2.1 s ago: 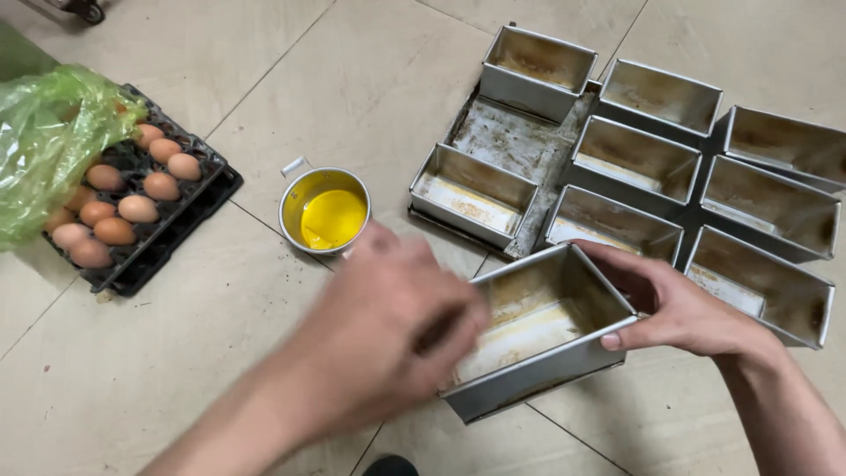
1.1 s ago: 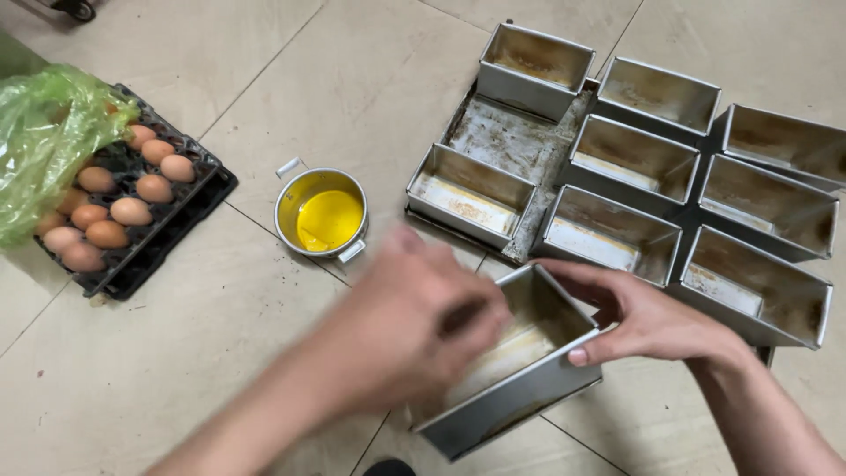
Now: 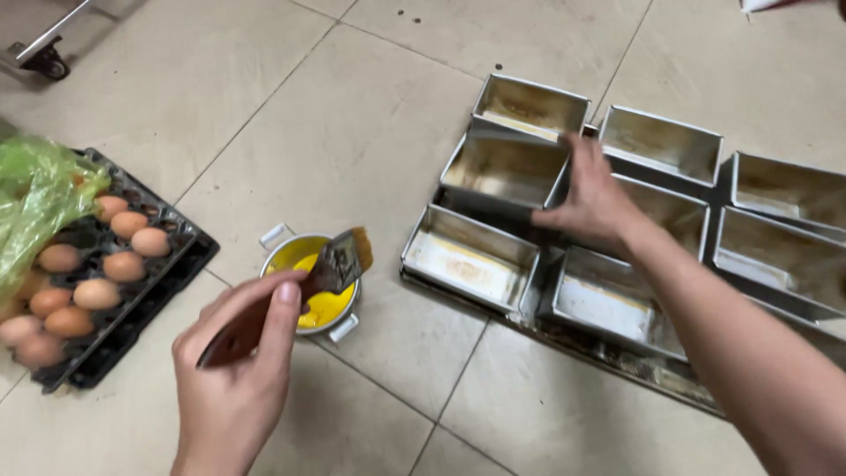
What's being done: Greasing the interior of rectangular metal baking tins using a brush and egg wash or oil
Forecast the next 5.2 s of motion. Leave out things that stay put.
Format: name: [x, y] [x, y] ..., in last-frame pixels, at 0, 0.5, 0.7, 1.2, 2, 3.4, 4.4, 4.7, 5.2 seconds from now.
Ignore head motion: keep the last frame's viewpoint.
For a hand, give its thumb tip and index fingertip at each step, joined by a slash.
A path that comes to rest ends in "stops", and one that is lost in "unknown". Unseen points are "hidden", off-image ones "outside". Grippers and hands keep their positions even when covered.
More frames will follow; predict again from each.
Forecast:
rectangular metal loaf tin: [531, 110] [531, 110] [541, 115] [529, 91] [459, 379] [486, 351] [485, 365] [492, 356] [492, 348]
wooden-handled pastry brush: [293, 294] [260, 290] [249, 298] [264, 280] [286, 267] [481, 403] [514, 422] [499, 425] [478, 406]
left hand: [292, 296]/[300, 281] [247, 295]/[256, 284] [241, 302]/[249, 293] [261, 273]/[267, 272] [287, 257]/[289, 266] [495, 387]/[493, 376] [545, 425]/[538, 412] [524, 418]/[527, 415] [492, 404]/[494, 401]
right hand: [532, 218]/[566, 132] [570, 146]/[596, 70] [566, 160]/[600, 80] [561, 145]/[603, 35] [488, 447]/[540, 350] [511, 438]/[575, 351] [511, 446]/[583, 359] [513, 442]/[592, 353] [512, 433]/[593, 351]

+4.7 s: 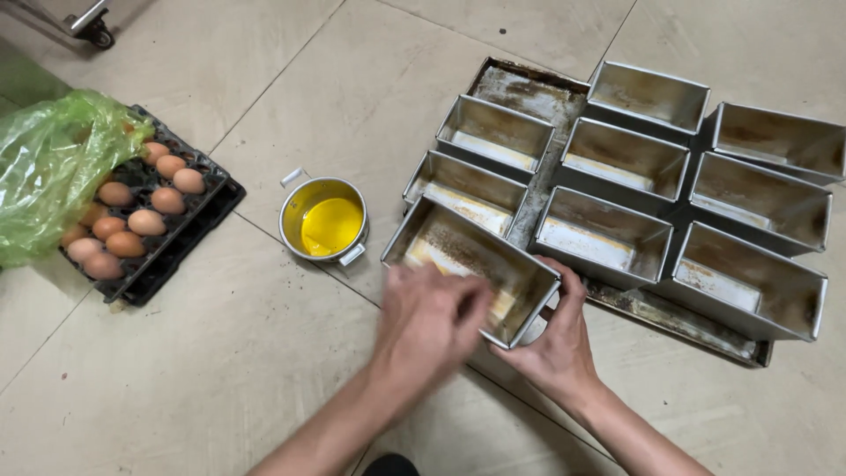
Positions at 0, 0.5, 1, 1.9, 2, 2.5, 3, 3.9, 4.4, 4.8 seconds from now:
rectangular metal loaf tin: [471, 271] [471, 266] [474, 267] [469, 278] [469, 278] [463, 288] [457, 285] [464, 260] [462, 258] [475, 244]
wooden-handled pastry brush: [465, 305] [448, 289] [430, 272] [412, 276] [412, 276] [408, 278] [416, 278] [430, 278] [427, 271] [424, 255]
left hand: [485, 297]/[490, 299] [460, 290]/[463, 290] [439, 254]/[437, 244] [431, 263]/[430, 253] [447, 283]/[452, 278] [422, 265]/[423, 261] [431, 268]/[429, 280] [429, 279]/[424, 284] [427, 267]/[420, 280] [433, 235]/[438, 245]
right hand: [489, 344]/[554, 262] [488, 338]/[557, 262] [480, 341]/[557, 268] [484, 348]/[549, 258] [488, 345]/[544, 244] [497, 346]/[526, 226] [490, 351]/[520, 225] [512, 322]/[505, 209] [510, 316]/[513, 209] [508, 312]/[553, 197]

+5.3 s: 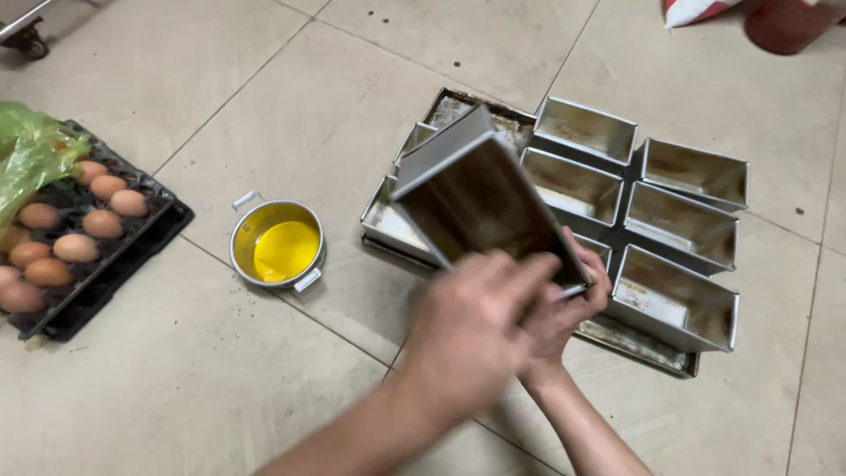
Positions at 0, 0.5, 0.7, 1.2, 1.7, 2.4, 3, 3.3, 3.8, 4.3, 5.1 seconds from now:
rectangular metal loaf tin: [486, 205] [544, 197] [514, 199] [504, 202] [502, 204] [491, 210] [500, 201] [483, 214] [464, 237] stops
wooden-handled pastry brush: [473, 290] [592, 301] [576, 288] [528, 318] [549, 349] [521, 313] [384, 335] [250, 234] [271, 233] [265, 267] [296, 260]
left hand: [557, 296]/[547, 260] [586, 364]/[604, 337] [569, 342]/[601, 298] [523, 307]/[530, 282] [552, 339]/[552, 354] [535, 290]/[537, 271] [427, 310]/[438, 285] [249, 222]/[246, 217] [273, 227]/[267, 235] [277, 262]/[276, 252] [301, 275]/[314, 245]
right hand: [528, 265]/[585, 260] [556, 279]/[607, 251] [531, 293]/[602, 255] [538, 288]/[601, 255] [524, 251]/[603, 257] [538, 281]/[592, 256] [494, 272]/[584, 217] [489, 286]/[562, 224] [479, 306]/[541, 231] [483, 302]/[552, 227] [502, 285]/[528, 199]

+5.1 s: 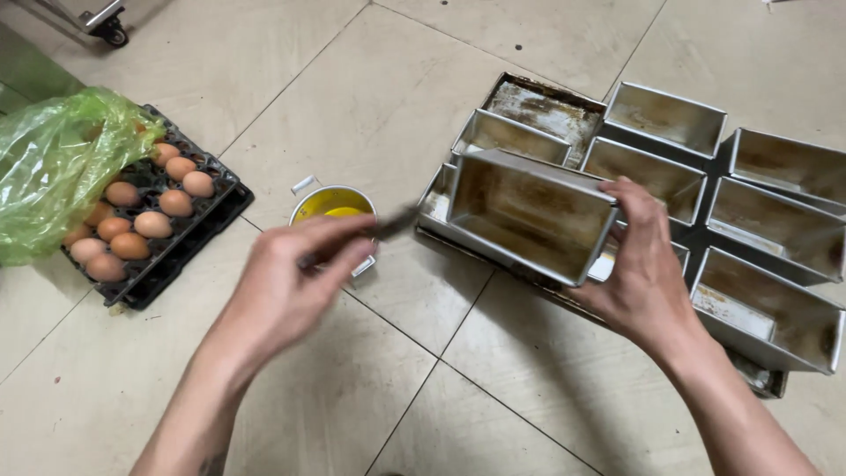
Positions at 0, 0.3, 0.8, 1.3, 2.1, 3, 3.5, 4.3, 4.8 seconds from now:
rectangular metal loaf tin: [531, 217] [470, 250] [492, 239] [491, 237] [507, 233] [516, 229] [495, 232] [515, 214] [518, 236]
wooden-handled pastry brush: [364, 238] [509, 325] [503, 336] [485, 334] [430, 293] [462, 299] [510, 328] [508, 334] [440, 269]
left hand: [368, 253]/[381, 224] [506, 316]/[516, 314] [499, 320]/[527, 314] [486, 334]/[519, 325] [432, 299]/[440, 296] [462, 310]/[467, 298] [507, 322]/[527, 300] [503, 340]/[523, 314] [448, 265]/[465, 237]
right hand: [567, 276]/[609, 185] [522, 312]/[552, 241] [534, 293]/[572, 227] [532, 293]/[576, 227] [552, 285]/[593, 227] [551, 281]/[602, 225] [536, 285]/[579, 239] [558, 264]/[594, 228] [544, 298]/[609, 228]

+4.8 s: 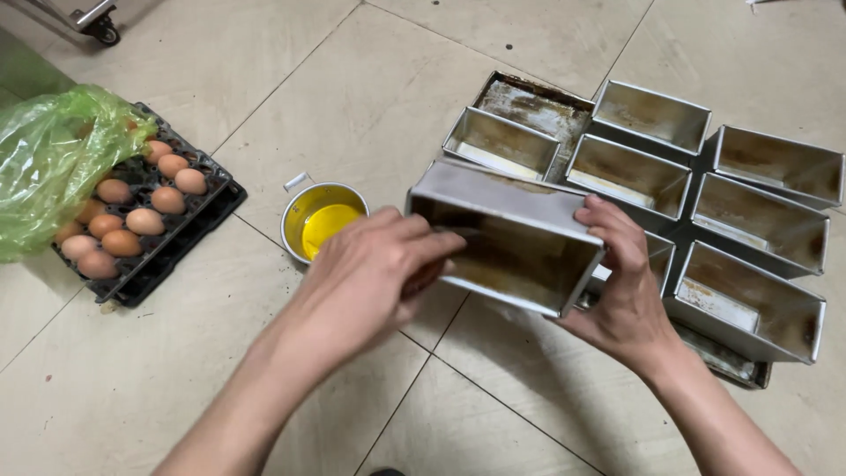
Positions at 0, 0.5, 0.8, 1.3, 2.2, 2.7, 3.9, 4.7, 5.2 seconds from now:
rectangular metal loaf tin: [505, 237] [495, 229] [492, 227] [463, 231] [451, 322] [452, 323] [450, 330] [460, 362] [468, 355]
wooden-handled pastry brush: [428, 268] [429, 293] [457, 304] [487, 313] [300, 216] [297, 196] [394, 276] [472, 337] [439, 271]
left hand: [436, 265]/[452, 237] [421, 314]/[432, 312] [423, 327]/[454, 318] [492, 302]/[494, 299] [302, 205]/[295, 220] [299, 182]/[288, 211] [406, 287]/[424, 276] [487, 346]/[489, 347] [482, 264]/[482, 276]
right hand: [531, 298]/[591, 229] [531, 278]/[574, 220] [528, 278]/[574, 217] [510, 286]/[553, 227] [495, 365]/[518, 285] [487, 361]/[517, 288] [496, 361]/[512, 285] [529, 380]/[511, 292] [536, 377]/[522, 289]

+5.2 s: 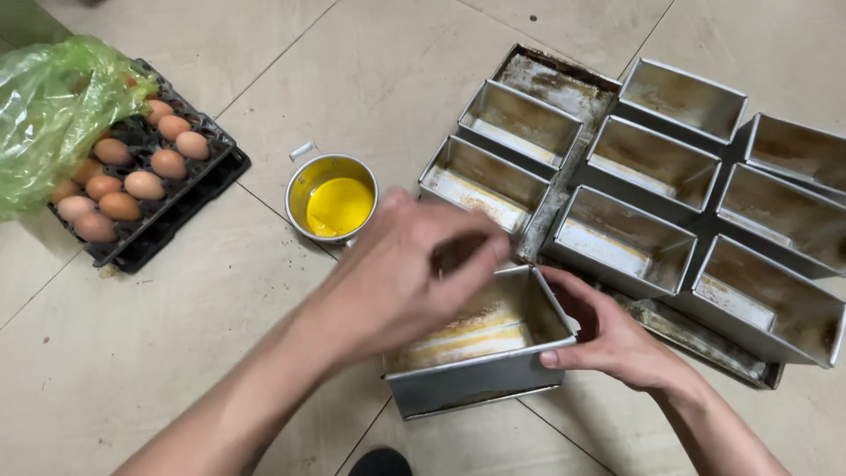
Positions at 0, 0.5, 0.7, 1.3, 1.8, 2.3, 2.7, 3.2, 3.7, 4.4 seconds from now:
rectangular metal loaf tin: [478, 341] [493, 344] [497, 339] [524, 336] [533, 332] [531, 340] [533, 331] [513, 355] [506, 375] [505, 376]
wooden-handled pastry brush: [456, 255] [479, 294] [492, 355] [483, 354] [443, 301] [454, 329] [451, 323] [481, 315] [480, 279] [501, 323]
left hand: [504, 249]/[502, 262] [508, 305]/[492, 314] [514, 359]/[506, 362] [511, 352]/[499, 361] [492, 282]/[485, 307] [480, 336]/[457, 348] [475, 330]/[452, 340] [507, 322]/[506, 322] [499, 292]/[496, 289] [520, 334]/[520, 334]
right hand: [549, 367]/[537, 275] [559, 375]/[546, 274] [570, 370]/[548, 271] [595, 366]/[567, 263] [607, 357]/[576, 256] [604, 376]/[572, 255] [602, 360]/[577, 246] [585, 368]/[546, 264] [590, 378]/[541, 274] [588, 384]/[537, 270]

